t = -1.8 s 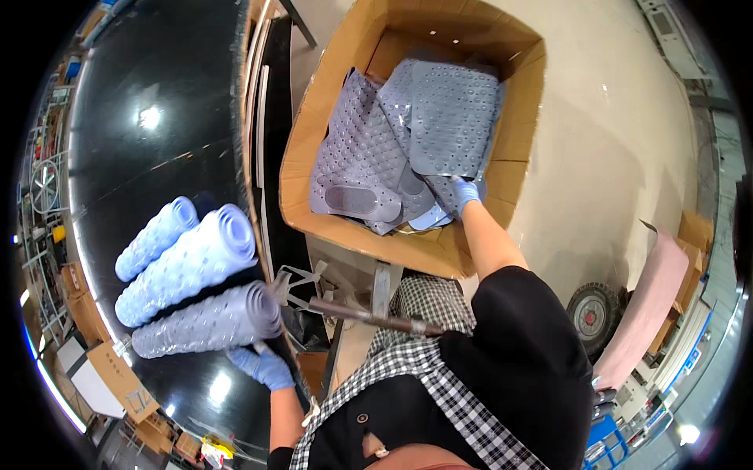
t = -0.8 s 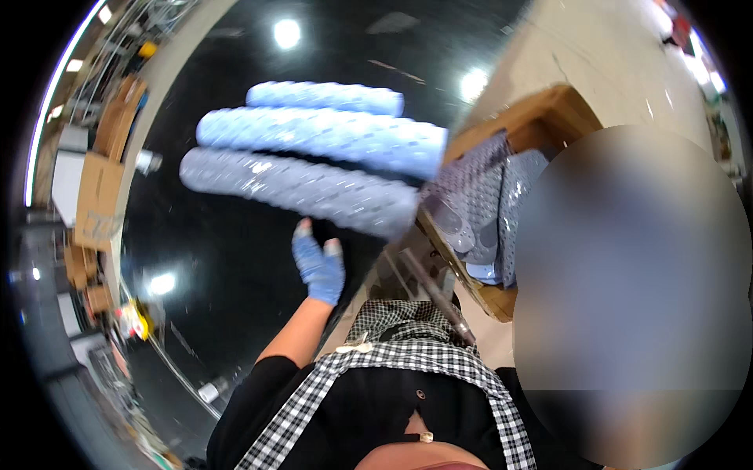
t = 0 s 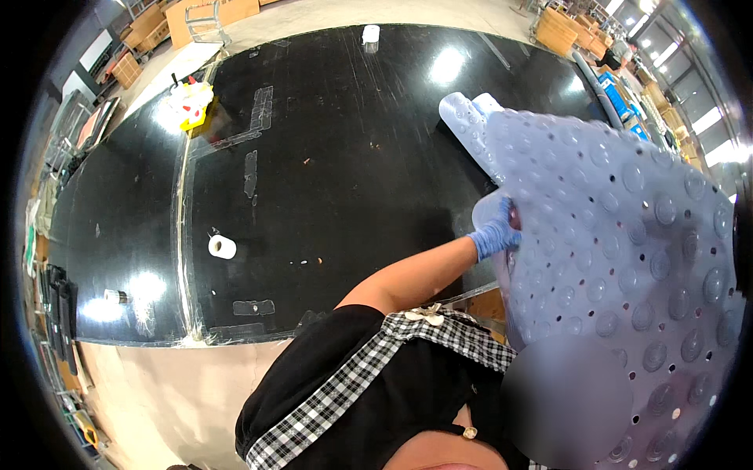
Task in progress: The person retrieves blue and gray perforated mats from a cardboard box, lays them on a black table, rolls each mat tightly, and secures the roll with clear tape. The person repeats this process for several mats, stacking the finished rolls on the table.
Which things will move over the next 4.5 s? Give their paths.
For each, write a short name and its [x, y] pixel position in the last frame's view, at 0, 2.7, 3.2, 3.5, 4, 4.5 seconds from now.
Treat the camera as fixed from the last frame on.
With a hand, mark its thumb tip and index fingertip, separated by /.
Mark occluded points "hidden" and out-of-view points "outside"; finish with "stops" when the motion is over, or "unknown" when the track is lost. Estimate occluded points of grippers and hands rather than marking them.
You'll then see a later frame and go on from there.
gray-blue perforated bath mat: [612, 247] [393, 211] [389, 200] [388, 203] [379, 190] [379, 168]
left hand: [525, 207]/[519, 190] [409, 294]/[402, 280] [385, 266]/[366, 261] [385, 258]/[373, 262] [362, 234]/[354, 234] [371, 240]/[358, 228]
right hand: [620, 195]/[599, 181] [435, 279]/[434, 261] [436, 250]/[451, 237] [432, 238]/[445, 224] [426, 223]/[436, 207] [416, 220]/[427, 199]

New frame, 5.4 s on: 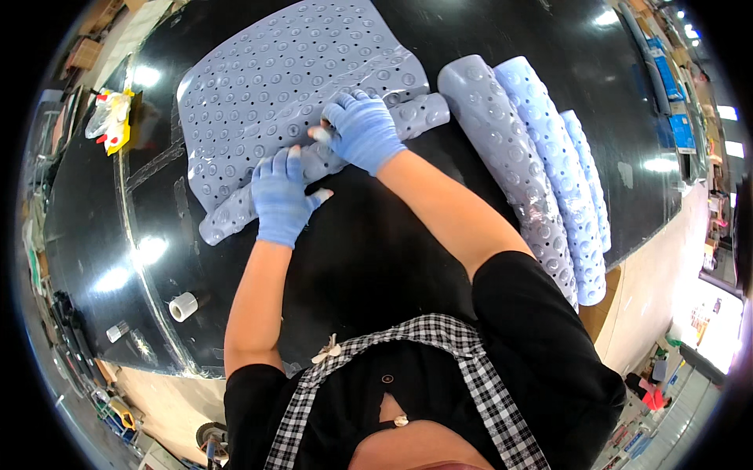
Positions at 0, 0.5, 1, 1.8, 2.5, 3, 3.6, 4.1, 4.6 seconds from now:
gray-blue perforated bath mat: [300, 106] [331, 213] [318, 204] [315, 122] [342, 292] [370, 307] [355, 273] [355, 287] [334, 227]
roll of clear tape: [182, 307] [182, 307] [182, 307] [182, 307] [185, 287] [334, 291] [348, 316] [337, 272] [323, 243]
left hand: [323, 189]/[294, 148] [362, 305]/[351, 269] [353, 258]/[332, 207] [302, 155]/[293, 104] [194, 293]/[180, 289] [339, 299]/[334, 283] [339, 323]/[347, 311] [319, 275]/[340, 269] [322, 253]/[332, 241]
right hand: [316, 145]/[328, 127] [386, 300]/[375, 262] [372, 252]/[366, 224] [334, 146]/[329, 104] [377, 319]/[371, 276] [352, 302]/[340, 273] [340, 267]/[344, 257] [377, 301]/[367, 268] [348, 230]/[349, 198]

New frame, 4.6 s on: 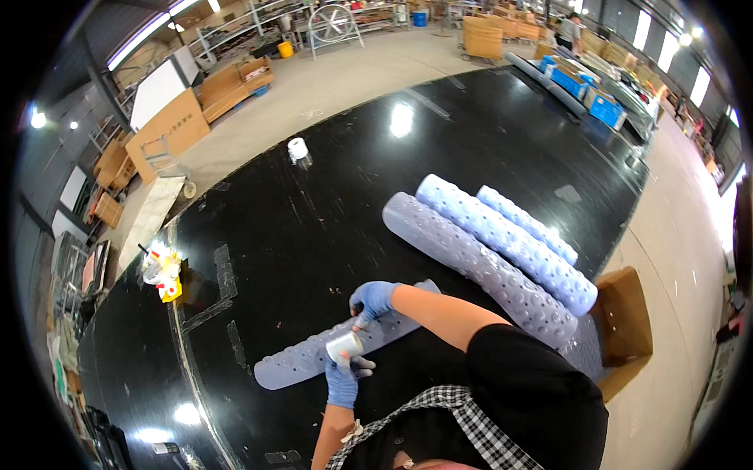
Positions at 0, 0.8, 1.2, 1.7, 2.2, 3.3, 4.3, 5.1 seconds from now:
gray-blue perforated bath mat: [349, 336] [327, 299] [322, 287] [347, 355] [347, 367] [365, 307] [535, 274] [535, 274]
gray-blue perforated bath mat: [585, 347] [585, 347] [585, 347] [585, 347] [585, 347] [585, 347] [585, 347] [568, 362]
roll of clear tape: [344, 347] [347, 323] [340, 309] [359, 379] [359, 397] [266, 368] hidden hidden
left hand: [343, 351]/[351, 348] [347, 320]/[352, 322] [340, 311]/[345, 310] [359, 380]/[366, 376] [344, 373]/[347, 369] [276, 362]/[267, 356] [662, 409]/[673, 394] [457, 381]/[468, 348]
right hand: [358, 334]/[356, 316] [353, 299]/[337, 264] [353, 297]/[335, 277] [360, 335]/[346, 312] [372, 379]/[356, 350] [367, 334]/[361, 300] [575, 361]/[581, 354] [540, 398]/[536, 418]

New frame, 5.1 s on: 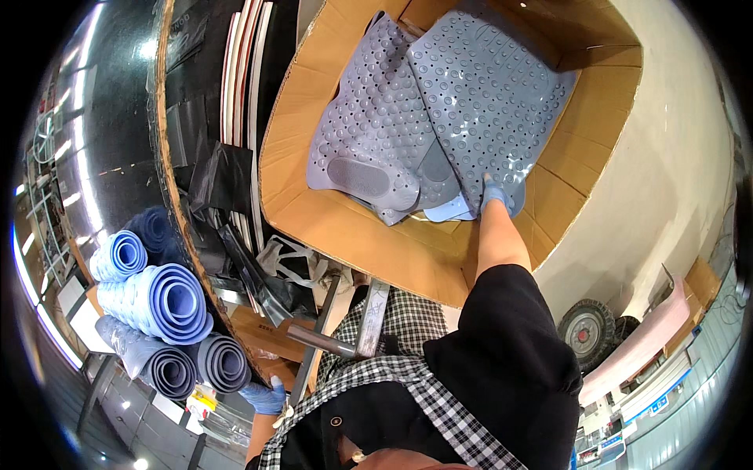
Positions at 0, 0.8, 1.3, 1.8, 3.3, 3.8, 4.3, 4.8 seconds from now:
gray-blue perforated bath mat: [488, 103] [490, 100] [534, 313] [332, 463] [220, 334] [236, 352] [243, 349] [244, 348]
left hand: [270, 373]/[234, 365] [269, 367]/[239, 363] [281, 341]/[245, 334] [264, 429]/[198, 441] [273, 398]/[261, 396] [282, 387]/[273, 385] [286, 375]/[279, 379] [289, 376]/[276, 378]
right hand: [484, 177]/[503, 198] [506, 165]/[528, 162] outside outside [244, 345]/[238, 339] [271, 366]/[269, 356] [280, 367]/[268, 366] [273, 362]/[264, 358]

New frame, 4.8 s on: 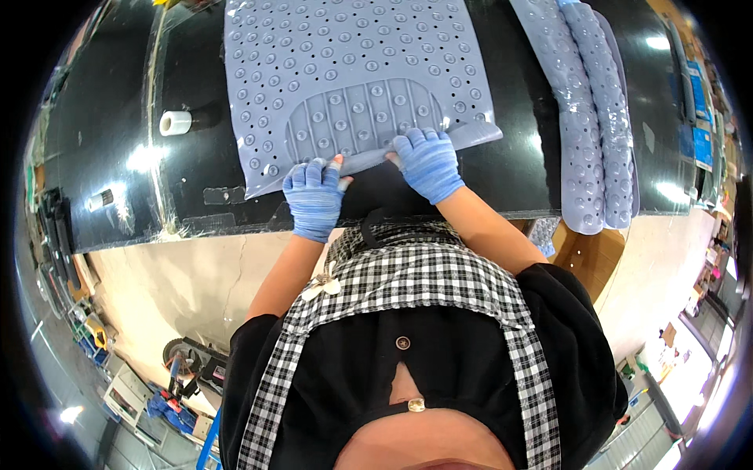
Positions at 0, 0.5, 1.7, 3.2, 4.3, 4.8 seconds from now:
gray-blue perforated bath mat: [356, 82] [359, 71] [357, 84] [359, 91] [350, 70] [351, 53]
left hand: [345, 178]/[339, 157] [334, 146]/[320, 139] [400, 179]/[391, 155] [342, 160]/[338, 153] [319, 130]/[288, 129] [312, 129]/[298, 120]
right hand: [390, 157]/[402, 144] [404, 134]/[430, 121] [476, 71]/[473, 72] [416, 149]/[413, 139] [403, 116]/[423, 101] [401, 118]/[420, 99]

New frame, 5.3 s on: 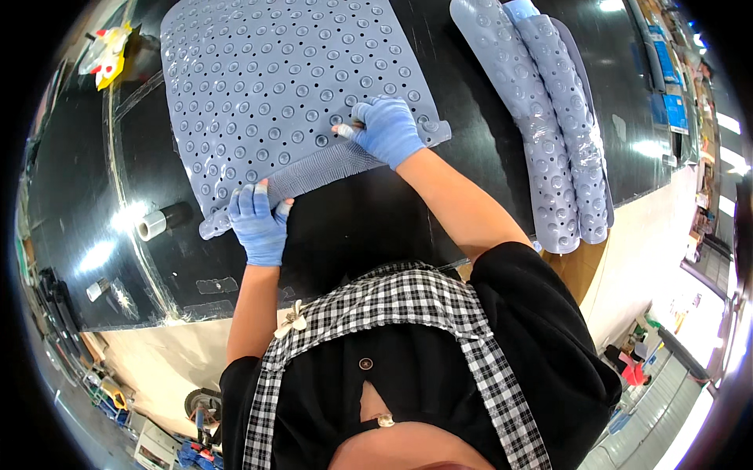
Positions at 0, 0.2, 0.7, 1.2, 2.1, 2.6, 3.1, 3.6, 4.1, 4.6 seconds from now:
gray-blue perforated bath mat: [296, 100] [291, 86] [262, 49] [258, 19] [303, 142] [295, 104] [276, 70] [316, 203] [321, 197] [313, 213]
roll of clear tape: [152, 224] [152, 224] [152, 224] [152, 224] [152, 224] [152, 224] [152, 224] [152, 224] [193, 210] [316, 196]
left hand: [289, 193]/[263, 177] [263, 159]/[241, 148] [279, 80]/[258, 68] [282, 73]/[261, 54] [241, 242]/[227, 232] [270, 162]/[247, 143] [269, 101]/[250, 49] [244, 207]/[231, 189] [196, 216]/[204, 197] [324, 206]/[322, 199]
right hand: [335, 134]/[360, 122] [329, 137]/[346, 117] [301, 78]/[318, 61] [300, 67]/[289, 39] [436, 143]/[455, 136] [342, 163]/[351, 126] [299, 85]/[281, 47] [361, 233]/[348, 184] [346, 232]/[339, 173] [338, 201]/[327, 175]

